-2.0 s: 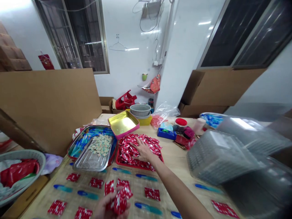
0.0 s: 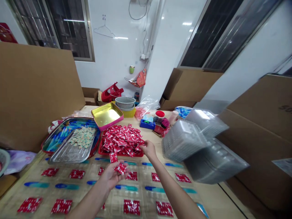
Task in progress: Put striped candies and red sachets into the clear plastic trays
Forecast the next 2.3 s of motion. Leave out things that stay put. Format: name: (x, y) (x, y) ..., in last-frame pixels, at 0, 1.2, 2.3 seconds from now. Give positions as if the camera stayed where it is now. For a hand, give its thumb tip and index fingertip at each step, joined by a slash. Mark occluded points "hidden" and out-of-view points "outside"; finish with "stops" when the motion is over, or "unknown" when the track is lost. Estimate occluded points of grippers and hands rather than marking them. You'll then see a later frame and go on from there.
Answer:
handful of red sachets: (120, 167) (115, 180) hidden
left hand: (121, 162)/(122, 161) (116, 185)/(113, 179) outside

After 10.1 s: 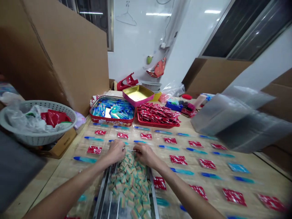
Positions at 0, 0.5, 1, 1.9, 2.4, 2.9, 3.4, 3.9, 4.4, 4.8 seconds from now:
left hand: (124, 150)/(126, 150) (125, 149)/(125, 149) (125, 147)/(127, 146) (120, 151)/(119, 148) (122, 151)/(120, 148) (123, 154)/(124, 150) (124, 152)/(122, 150) (124, 153)/(122, 150) (127, 149)/(124, 146) (127, 150)/(124, 147)
right hand: (139, 154)/(134, 153) (141, 153)/(138, 154) (133, 149)/(133, 149) (132, 153)/(128, 154) (133, 155)/(129, 156) (128, 154)/(127, 153) (132, 155)/(130, 154) (134, 157)/(131, 154) stops

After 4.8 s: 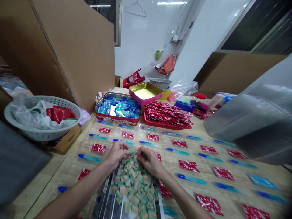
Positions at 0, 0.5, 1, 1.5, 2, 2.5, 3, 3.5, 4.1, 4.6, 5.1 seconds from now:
striped candy: hidden (133, 157) (131, 158) (131, 158) (132, 158) (134, 157) (137, 151) (145, 133) (143, 130) (143, 131) hidden
left hand: (133, 152)/(129, 149) (131, 157)/(132, 152) (132, 157)/(130, 154) (131, 156)/(129, 153) (127, 150)/(125, 148) (134, 161)/(134, 157) (139, 153)/(136, 146) (139, 148)/(135, 145) (128, 150)/(125, 150) (123, 152)/(121, 152) (126, 159)/(126, 159)
right hand: (141, 158)/(138, 159) (137, 158)/(137, 158) (135, 158)/(136, 157) (133, 160)/(136, 163) (137, 172)/(138, 172) (137, 159)/(136, 159) (141, 152)/(139, 153) (147, 133)/(147, 133) (145, 133)/(144, 135) (144, 133)/(142, 134) (137, 157)/(133, 159)

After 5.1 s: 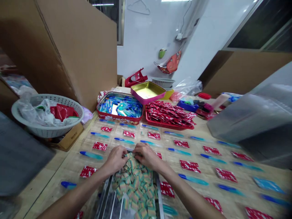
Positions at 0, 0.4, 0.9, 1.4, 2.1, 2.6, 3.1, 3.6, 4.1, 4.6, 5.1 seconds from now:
left hand: (126, 157)/(127, 157) (127, 157)/(129, 158) (126, 175)/(131, 178) (116, 213)/(118, 218) (123, 207)/(128, 205) outside outside outside outside outside outside
right hand: (137, 156)/(134, 157) (137, 154)/(136, 157) (141, 169)/(139, 171) (143, 216)/outside (149, 218)/outside outside outside outside outside outside outside

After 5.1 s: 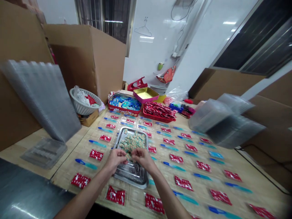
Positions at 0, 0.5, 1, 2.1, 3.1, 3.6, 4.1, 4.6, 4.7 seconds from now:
striped candy: (129, 157) (128, 158) (127, 159) (127, 159) (122, 151) (125, 116) (125, 115) hidden hidden
left hand: (128, 158)/(126, 155) (125, 156)/(124, 154) (125, 162)/(127, 159) (127, 160)/(127, 158) (122, 151)/(122, 149) (119, 129)/(118, 131) (118, 121)/(120, 120) (121, 122)/(125, 121) (122, 122)/(125, 121)
right hand: (133, 157)/(132, 157) (134, 159)/(132, 160) (132, 160)/(129, 161) (132, 161)/(130, 163) (126, 151)/(123, 151) (126, 117)/(125, 117) stops

